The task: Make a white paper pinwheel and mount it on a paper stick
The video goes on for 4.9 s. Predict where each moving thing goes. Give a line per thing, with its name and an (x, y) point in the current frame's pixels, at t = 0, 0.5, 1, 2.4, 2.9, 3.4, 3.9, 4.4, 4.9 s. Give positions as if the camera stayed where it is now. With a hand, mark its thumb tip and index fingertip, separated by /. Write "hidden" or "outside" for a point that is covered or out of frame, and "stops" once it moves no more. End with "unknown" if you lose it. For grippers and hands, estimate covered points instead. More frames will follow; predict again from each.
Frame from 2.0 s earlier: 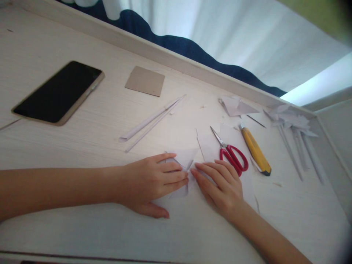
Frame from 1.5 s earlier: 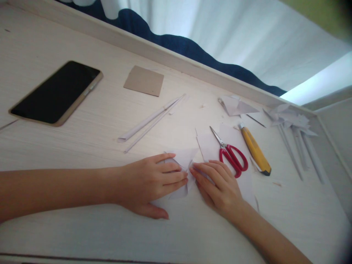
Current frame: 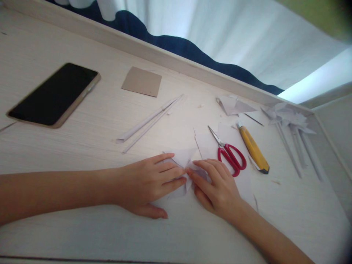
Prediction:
right hand: (197, 184)/(188, 172) (198, 185)/(188, 172) (196, 168)/(186, 160) (187, 163)/(184, 163) (191, 167)/(187, 167) (189, 170)/(186, 167) (195, 179)/(186, 168) stops

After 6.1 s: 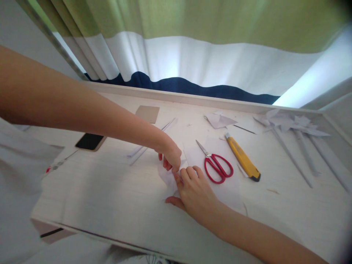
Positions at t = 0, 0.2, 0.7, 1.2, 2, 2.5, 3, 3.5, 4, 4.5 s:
white paper pinwheel head: (173, 175) (174, 174) (177, 174) (177, 175) (178, 173) (180, 173) (176, 174) (174, 171) (170, 161) (165, 118)
left hand: (175, 174)/(171, 172) (177, 173)/(174, 171) (174, 174)/(172, 171) (177, 175)/(173, 171) (175, 177)/(172, 171) (174, 177)/(173, 170) (172, 176)/(175, 165) (170, 172)/(170, 159) (166, 161)/(165, 149) (157, 112)/(164, 103)
right hand: (167, 201)/(177, 177) (167, 201)/(177, 177) (167, 202)/(177, 178) (167, 199)/(178, 177) (168, 195)/(178, 176) (188, 170)/(190, 162) (180, 177)/(184, 159) (176, 173)/(184, 157) (171, 161)/(177, 149) (172, 121)/(185, 113)

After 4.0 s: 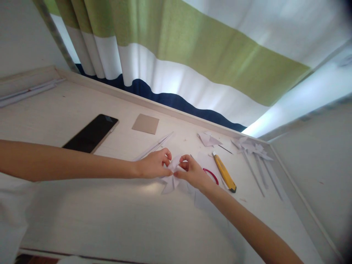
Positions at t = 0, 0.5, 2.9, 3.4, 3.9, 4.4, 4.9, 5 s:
white paper pinwheel head: (174, 174) (185, 139) (177, 173) (177, 173) (177, 175) (180, 149) stops
left hand: (171, 174)/(170, 163) (186, 137)/(183, 126) (168, 180)/(167, 185) (162, 177)/(165, 181) unknown
right hand: (175, 174)/(180, 163) (191, 143)/(198, 137) unknown

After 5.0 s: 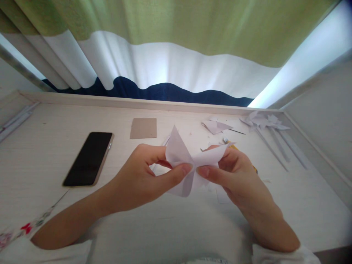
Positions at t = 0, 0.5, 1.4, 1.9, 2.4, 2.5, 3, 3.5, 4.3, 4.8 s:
white paper pinwheel head: (194, 166) (195, 169) (196, 168) (196, 168) (192, 165) (192, 163) (193, 160) stops
left hand: (184, 170)/(192, 170) (184, 175)/(191, 176) (185, 175)/(190, 177) (186, 176)/(189, 176) (189, 171)/(191, 169) (189, 168)/(191, 170) (188, 163)/(188, 169) (189, 163)/(190, 168) (188, 161)/(188, 166) (189, 161)/(188, 164)
right hand: (198, 171)/(199, 162) (199, 177)/(206, 173) (199, 174)/(204, 168) (199, 173)/(204, 169) (195, 174)/(198, 166) (194, 173)/(196, 163) (194, 170)/(196, 151) (195, 172)/(202, 148) (198, 163)/(198, 147) (198, 162)/(199, 149)

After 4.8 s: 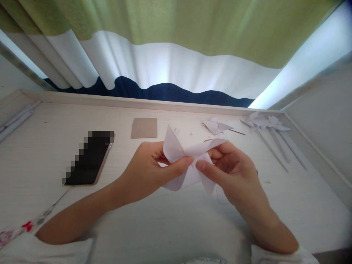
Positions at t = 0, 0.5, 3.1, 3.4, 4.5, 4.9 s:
white paper pinwheel head: (194, 158) (193, 159) (202, 248) (202, 242) (189, 150) (188, 149)
left hand: (189, 160)/(189, 164) (188, 161)/(186, 168) (187, 259)/(195, 263) (182, 253)/(204, 248) (192, 150)/(192, 152) (190, 152)/(189, 153)

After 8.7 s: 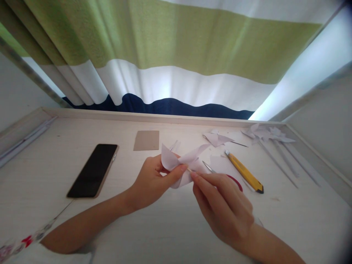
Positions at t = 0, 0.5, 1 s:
white paper pinwheel head: (185, 164) (183, 160) (182, 156)
short wooden toothpick: (190, 171) (195, 179) (197, 183)
left hand: (186, 167)/(185, 170) (181, 162)/(180, 163) (180, 161)/(178, 163)
right hand: (200, 193)/(193, 177) (204, 193)/(197, 181) (223, 162)/(221, 155)

